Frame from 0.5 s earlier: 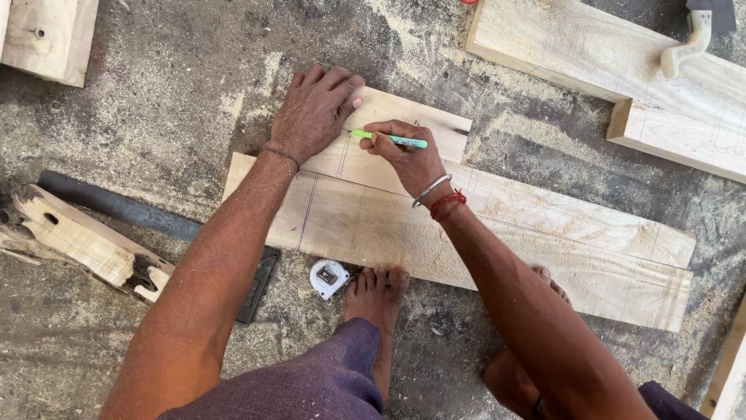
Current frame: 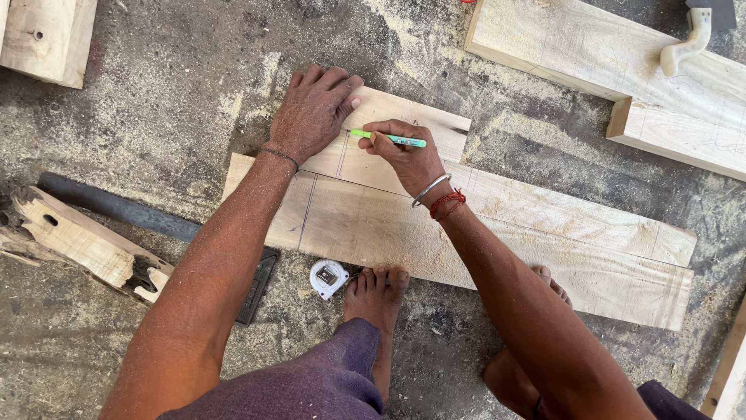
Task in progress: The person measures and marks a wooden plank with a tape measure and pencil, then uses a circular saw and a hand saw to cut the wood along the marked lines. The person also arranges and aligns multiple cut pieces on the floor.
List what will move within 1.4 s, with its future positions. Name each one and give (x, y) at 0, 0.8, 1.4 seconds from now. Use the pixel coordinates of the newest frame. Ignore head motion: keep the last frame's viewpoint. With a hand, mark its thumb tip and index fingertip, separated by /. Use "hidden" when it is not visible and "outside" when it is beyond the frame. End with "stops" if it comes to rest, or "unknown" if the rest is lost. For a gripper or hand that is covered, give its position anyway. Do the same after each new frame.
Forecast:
green marking pen: (388, 138) (412, 127) (419, 121)
right hand: (375, 133)/(364, 129) (410, 112)/(393, 110) (410, 120)/(400, 115)

